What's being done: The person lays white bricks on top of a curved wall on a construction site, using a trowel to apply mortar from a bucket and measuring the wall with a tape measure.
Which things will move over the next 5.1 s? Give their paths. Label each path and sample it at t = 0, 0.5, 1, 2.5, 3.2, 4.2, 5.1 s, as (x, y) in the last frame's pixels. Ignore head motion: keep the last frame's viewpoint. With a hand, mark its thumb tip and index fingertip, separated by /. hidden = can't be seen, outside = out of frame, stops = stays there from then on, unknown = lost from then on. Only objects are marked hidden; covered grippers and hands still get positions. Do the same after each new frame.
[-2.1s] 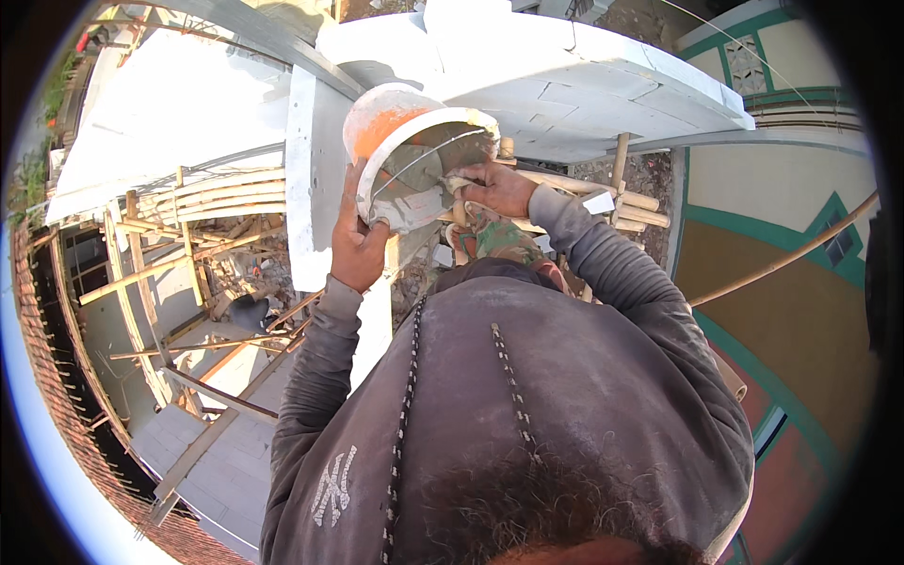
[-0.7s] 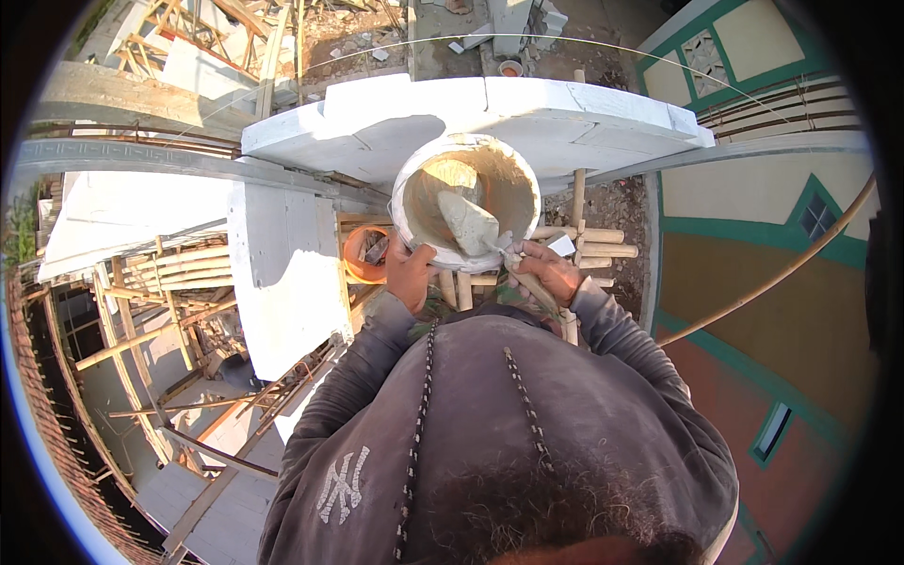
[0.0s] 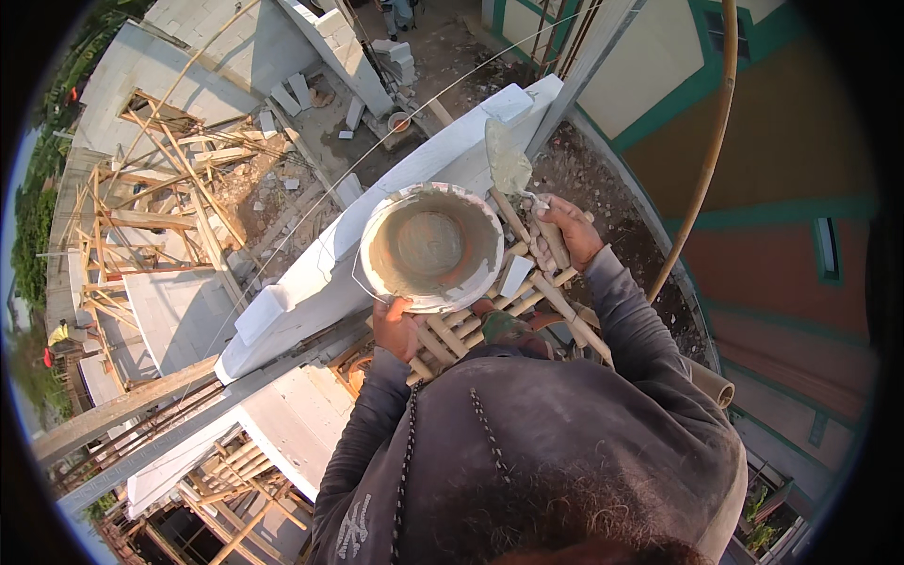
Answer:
mortar bucket: (431, 247) (405, 283) (408, 284) (418, 283) (425, 269) (459, 228) (472, 213)
trowel: (520, 181) (541, 101) (545, 113) (547, 111) (555, 127) (485, 223) (448, 232)
left hand: (405, 303)/(396, 278) (387, 334)/(375, 308) (390, 335)/(381, 310) (403, 337)/(392, 312) (401, 318)/(392, 295) (425, 286)/(410, 244) (429, 256)/(425, 226)
right hand: (540, 210)/(528, 206) (550, 103)/(538, 100) (555, 116)/(537, 113) (553, 140)/(560, 131) (560, 163)/(567, 146) (495, 271)/(501, 248) (504, 260)/(488, 264)

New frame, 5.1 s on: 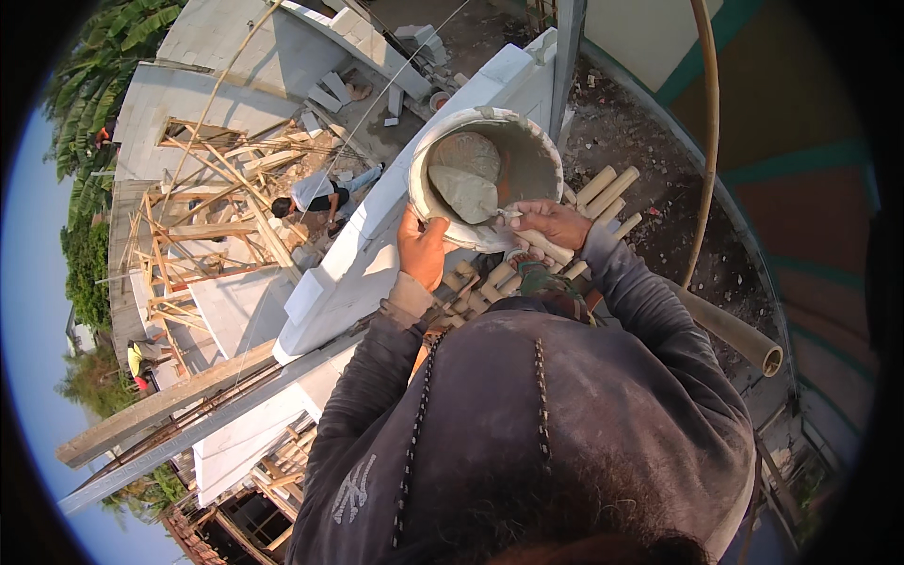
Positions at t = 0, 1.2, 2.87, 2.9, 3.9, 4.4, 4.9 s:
mortar bucket: (484, 178) (430, 298) (334, 472) stops
trowel: (477, 201) (560, 76) (324, 465) stops
small white brick: (305, 297) (305, 297) (305, 297) (305, 297) (311, 291) (316, 287) (387, 306)
left hand: (445, 224)/(438, 197) (421, 344)/(410, 327) (365, 486)/(360, 477) (364, 485)/(360, 476) (355, 491)/(362, 475) (356, 493)/(379, 467) (342, 336)/(352, 313)
right hand: (516, 219)/(503, 225) (573, 106)/(573, 95) (418, 323)/(420, 315) (421, 321)/(422, 313) (342, 274)/(309, 249) (344, 277)/(329, 244) (416, 272)/(419, 267)

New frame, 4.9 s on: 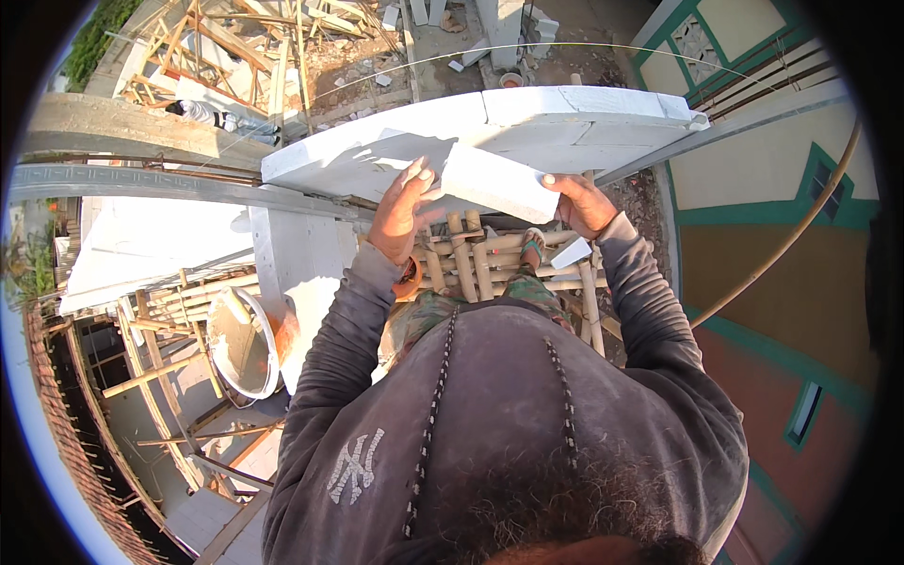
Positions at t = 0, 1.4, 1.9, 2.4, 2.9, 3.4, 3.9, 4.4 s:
small white brick: (500, 182) (700, 93) (714, 104) (701, 108) (691, 104) (691, 110) (693, 113) (697, 114)
left hand: (422, 178)/(428, 167) (681, 110)/(673, 76) (698, 116)/(690, 82) (691, 121)/(684, 87) (681, 117)/(676, 84) (679, 122)/(677, 90) (675, 125)/(676, 91) (683, 112)/(661, 96)
right hand: (551, 175)/(531, 176) (715, 145)/(696, 143) (613, 310)/(602, 315) (586, 317)/(582, 321) (572, 322)/(570, 322) (576, 310)/(569, 316) (624, 262)/(616, 268) (724, 142)/(720, 142)

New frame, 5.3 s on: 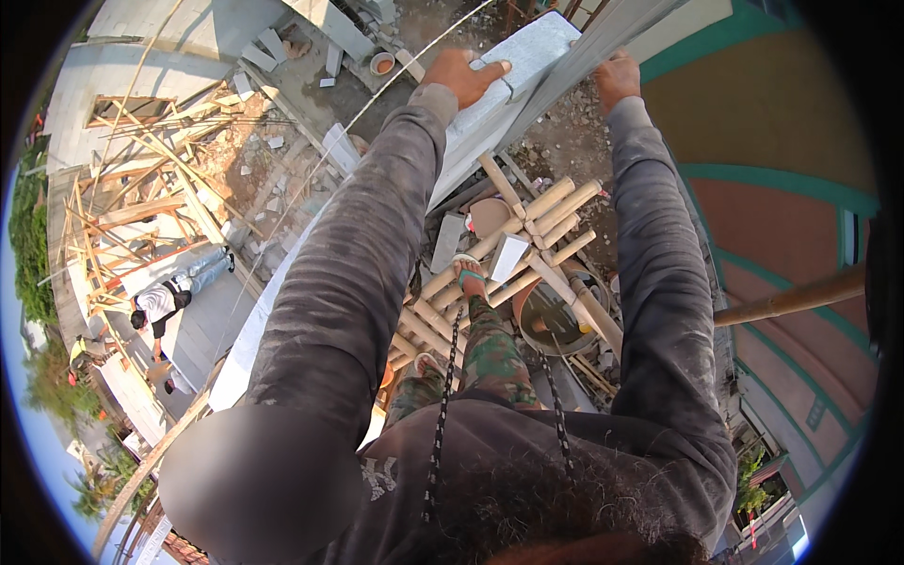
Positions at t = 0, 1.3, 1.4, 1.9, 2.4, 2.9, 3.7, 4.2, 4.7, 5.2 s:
left hand: (507, 70)/(466, 58) (523, 96)/(479, 65) (522, 96)/(480, 64) (526, 96)/(482, 62) (512, 72)/(474, 64) (502, 72)/(471, 67) (508, 73)/(479, 61) (495, 93)/(513, 64) (482, 150)/(474, 101) (364, 409)/(352, 400)
right hand: (578, 49)/(582, 43) (580, 52)/(593, 46) (583, 51)/(595, 48) (582, 50)/(593, 47) (574, 52)/(586, 52) (568, 55)/(578, 48) (577, 48)/(584, 51) (571, 146)/(571, 143) (523, 317)/(532, 314) (443, 318)/(446, 311)

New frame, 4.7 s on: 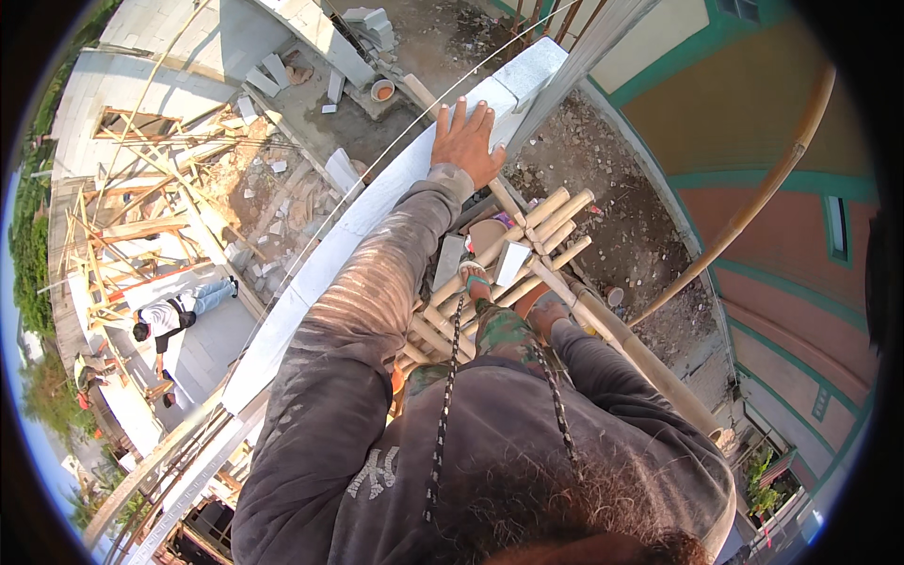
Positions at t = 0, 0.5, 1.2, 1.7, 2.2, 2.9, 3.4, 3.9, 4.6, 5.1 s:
mortar bucket: hidden (297, 509) (304, 523) (308, 516) (304, 512) (306, 510) (308, 510) (304, 509) (331, 452) (347, 482)
trowel: hidden (277, 504) (303, 505) (272, 504) (526, 179) (519, 131) (540, 110) (528, 114) (377, 226) (330, 406)
left hand: (496, 149)/(489, 110) (383, 398)/(371, 390) (333, 529)/(335, 515) (330, 528)/(325, 512) (323, 525)/(321, 512) (323, 524)/(320, 511) (327, 521)/(324, 511) (331, 519)/(328, 510) (377, 468)/(368, 460) (379, 486)/(374, 489)
right hand: (531, 310)/(539, 309) (459, 306)/(461, 301) (299, 504)/(297, 501) (300, 490)/(290, 482) (504, 199)/(503, 203) (494, 149)/(496, 149) (517, 165)/(529, 153) (532, 167)/(544, 145) (402, 283)/(394, 276) (330, 430)/(315, 434)

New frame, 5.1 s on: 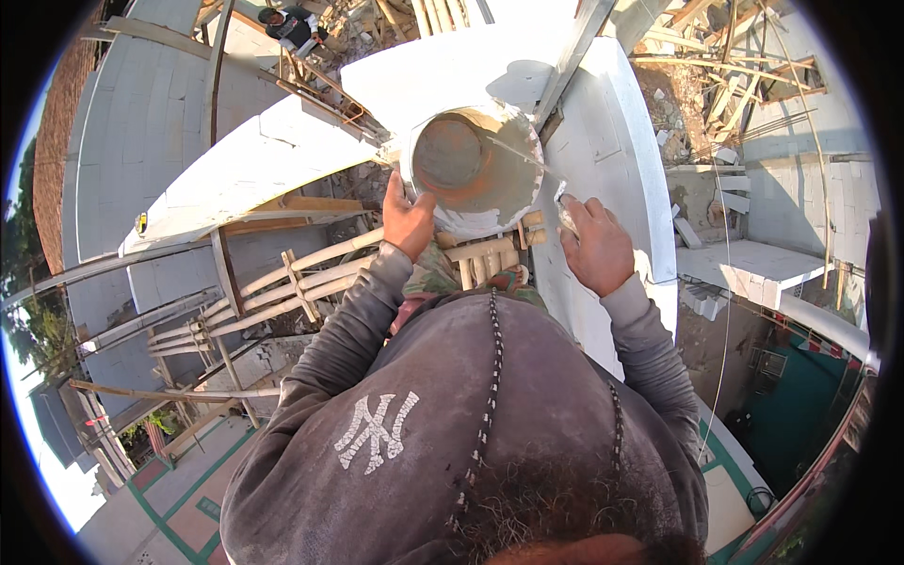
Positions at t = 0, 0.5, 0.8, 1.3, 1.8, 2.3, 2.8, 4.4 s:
mortar bucket: (472, 168) (378, 152) (352, 157) (323, 193) (290, 227) (286, 270) (289, 295) (272, 263)
trowel: (564, 206) (455, 128) (385, 140) (307, 187) (378, 264) stops
left hand: (431, 193)/(416, 165) (356, 196)/(343, 176) (336, 210)/(325, 190) (312, 242)/(308, 232) (293, 269)/(288, 265) (300, 305)/(299, 306) (303, 328)/(302, 327) (268, 293)/(270, 293)
right hand: (569, 231)/(570, 200) (469, 173)/(466, 167) (409, 183)/(413, 160) (338, 175)/(350, 161) (355, 154)/(369, 142) (353, 159)/(358, 150) (346, 163)/(346, 154) (279, 150)/(274, 131)

